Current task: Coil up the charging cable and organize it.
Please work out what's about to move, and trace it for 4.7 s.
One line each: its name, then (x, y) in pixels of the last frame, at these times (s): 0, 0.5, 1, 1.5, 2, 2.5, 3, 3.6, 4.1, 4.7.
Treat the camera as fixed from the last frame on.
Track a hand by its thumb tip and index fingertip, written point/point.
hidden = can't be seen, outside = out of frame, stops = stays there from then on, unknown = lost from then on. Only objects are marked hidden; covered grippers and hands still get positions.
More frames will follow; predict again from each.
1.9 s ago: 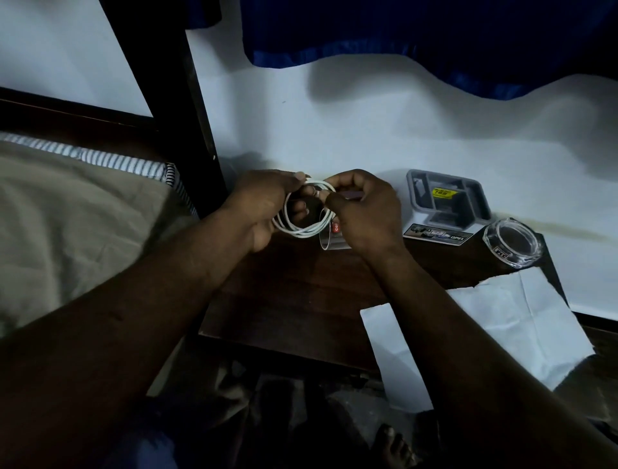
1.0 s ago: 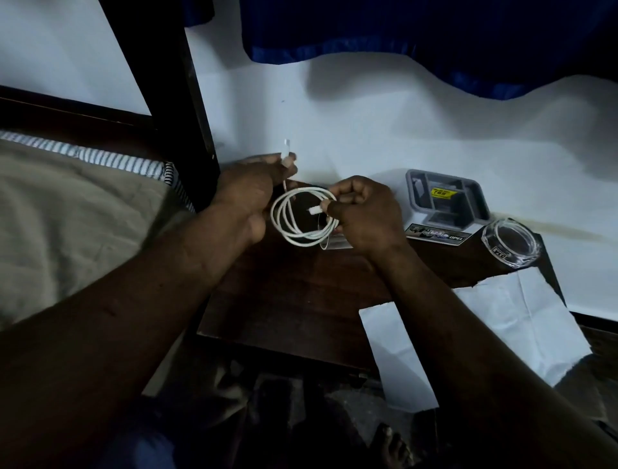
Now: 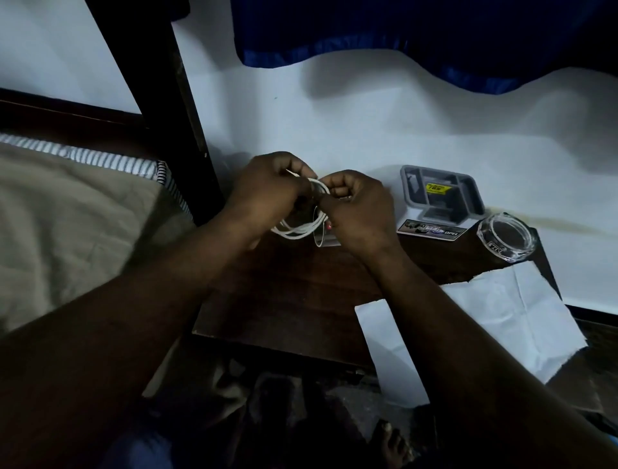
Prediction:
white charging cable: (302, 208) (293, 189) (300, 185) (297, 184) (292, 187) (296, 190) (291, 193) (289, 194) (298, 192) (310, 192)
left hand: (312, 183)/(313, 179) (280, 162)/(298, 155) (293, 167)/(314, 149) (292, 161)/(303, 146) (275, 133)/(291, 155) (272, 174)/(276, 165) (272, 200)/(269, 185) (279, 215)/(272, 181) (301, 204)/(295, 191) (303, 211)/(297, 189)
right hand: (317, 191)/(317, 187) (322, 175)/(335, 176) (329, 186)/(324, 182) (309, 196)/(307, 176) (295, 184)/(312, 157) (305, 181)/(306, 174) (306, 180)/(313, 169) (320, 168)/(311, 169) (337, 164)/(333, 166) (389, 221)/(385, 220)

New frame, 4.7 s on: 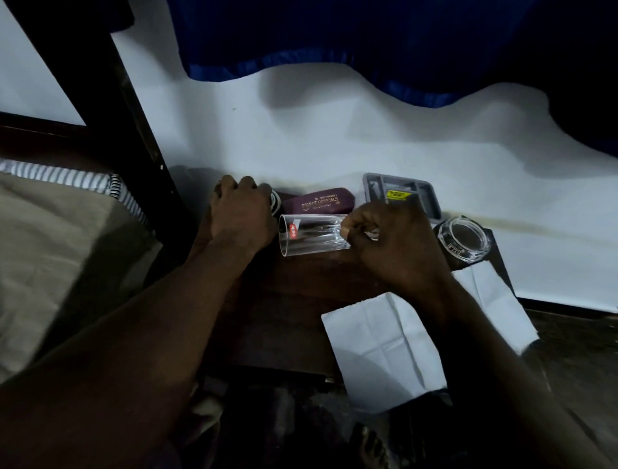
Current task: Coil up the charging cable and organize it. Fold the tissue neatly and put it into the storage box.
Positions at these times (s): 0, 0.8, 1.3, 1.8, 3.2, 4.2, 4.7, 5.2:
white charging cable: (274, 202) (247, 201) stops
white tissue sheet: (386, 348) (386, 348) (386, 348) (386, 348) (412, 377) (397, 363) (409, 361) (416, 351)
white tissue sheet: (497, 305) (497, 305) (497, 305) (497, 305) (497, 305) (497, 305) (497, 305) (475, 315)
left hand: (268, 221)/(262, 199) (341, 220)/(332, 197) (322, 201)/(317, 188) (314, 201)/(324, 195) (374, 323)/(371, 283) (373, 332)/(358, 304) (377, 321)/(362, 301) (383, 304)/(375, 287)
right hand: (349, 229)/(345, 229) (369, 265)/(371, 268) (356, 249)/(353, 233) (329, 248)/(324, 207) (397, 323)/(404, 299) (406, 327)/(416, 308) (436, 320)/(431, 310) (496, 320)/(504, 331)

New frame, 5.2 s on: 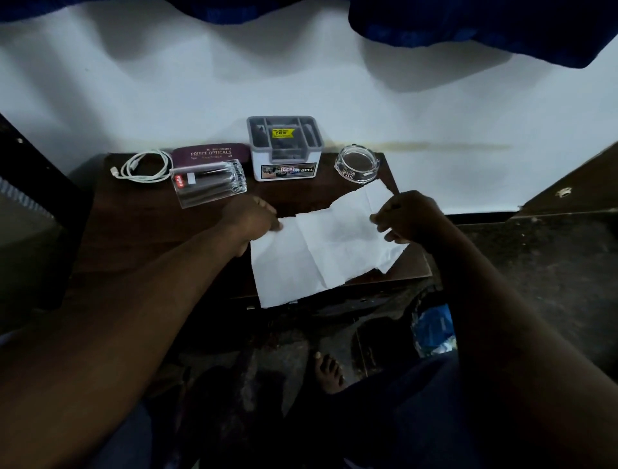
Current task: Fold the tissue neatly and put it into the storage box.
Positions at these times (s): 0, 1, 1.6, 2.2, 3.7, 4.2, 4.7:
white tissue sheet: (301, 256) (301, 265) (301, 262) (319, 256) (356, 231) (356, 236) (368, 215)
white tissue sheet: (367, 224) (381, 221) (381, 221) (374, 222) (382, 221) (381, 221) (390, 230)
left hand: (281, 230)/(273, 218) (283, 249)/(276, 237) (283, 242)/(277, 229) (297, 224)/(290, 228) (333, 207)/(336, 209) (347, 211)/(336, 217) (359, 200)/(353, 194)
right hand: (373, 220)/(381, 227) (300, 237)/(316, 232) (305, 221)/(312, 233) (365, 207)/(374, 216) (382, 220)/(384, 220) (371, 226)/(377, 226) (381, 194)/(369, 196)

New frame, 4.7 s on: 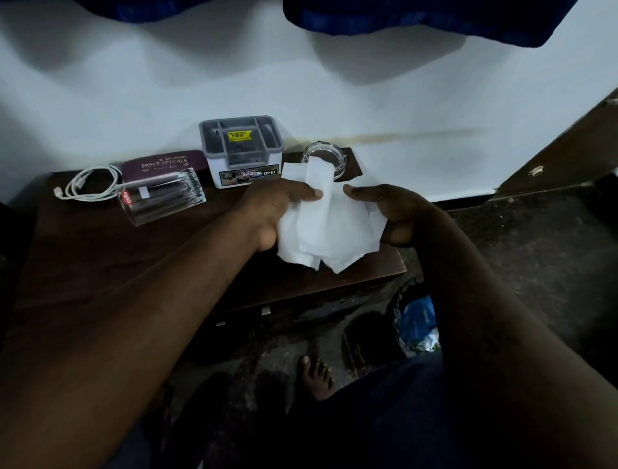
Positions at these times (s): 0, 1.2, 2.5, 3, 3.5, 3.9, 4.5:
white tissue sheet: (328, 218) (351, 225) (359, 234) (356, 237) (355, 238) (351, 239) (319, 242)
white tissue sheet: (355, 230) (378, 220) (384, 237) (379, 235) (381, 235) (380, 241) (345, 268)
left hand: (320, 202)/(316, 195) (329, 215)/(324, 211) (338, 219)/(330, 222) (323, 195)/(323, 214) (327, 229)/(316, 222) (329, 220)/(320, 221) (308, 232)/(299, 225)
right hand: (345, 192)/(334, 195) (363, 189)/(364, 197) (364, 222)/(386, 220) (368, 213)/(392, 216) (383, 215)/(394, 218) (371, 230)/(379, 226) (320, 237)/(335, 231)

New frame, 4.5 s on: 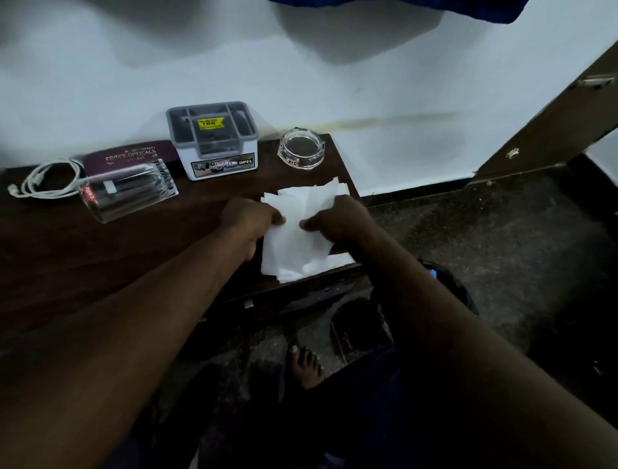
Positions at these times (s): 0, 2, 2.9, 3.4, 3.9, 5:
white tissue sheet: (299, 232) (207, 218) (221, 212) (222, 209) (223, 216) (301, 199)
white tissue sheet: (323, 257) (278, 252) stops
left hand: (287, 222)/(278, 215) (200, 190)/(205, 190) (187, 184)/(203, 189) (191, 167)/(213, 177) (195, 148)/(220, 171) (280, 201)/(276, 197)
right hand: (300, 227)/(315, 220) (289, 188)/(295, 203) (262, 183)/(267, 188) (254, 183)/(248, 187) (232, 191)/(233, 197) (311, 193)/(318, 196)

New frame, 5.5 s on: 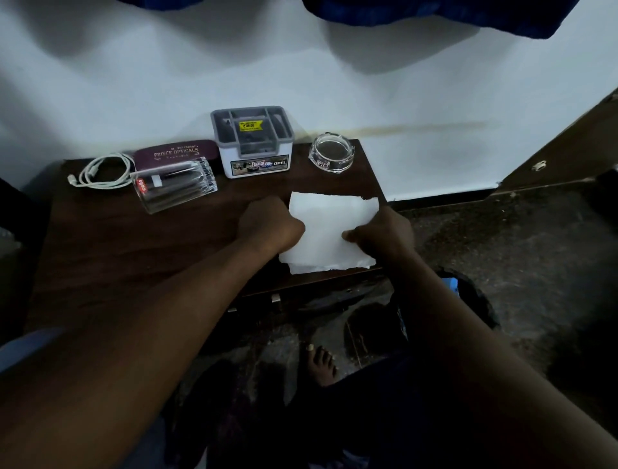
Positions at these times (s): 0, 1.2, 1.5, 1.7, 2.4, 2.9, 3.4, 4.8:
white tissue sheet: (328, 230) (303, 162) (288, 192) (285, 182) (272, 244) (268, 232) (251, 219) (207, 266)
white tissue sheet: (331, 257) (304, 177) (286, 206) (277, 207) (265, 280) (266, 276) (267, 267) (211, 208)
left hand: (296, 225)/(285, 226) (285, 169)/(275, 145) (282, 183)/(275, 167) (283, 173)/(275, 158) (252, 202)/(248, 204) (252, 229)/(241, 208) (230, 219)/(223, 214) (218, 185)/(209, 189)
right hand: (343, 232)/(370, 217) (320, 183)/(328, 163) (303, 195)/(312, 182) (299, 177)/(309, 166) (300, 204)/(309, 219) (306, 208)/(319, 217) (279, 273)/(310, 254) (249, 214)/(260, 189)

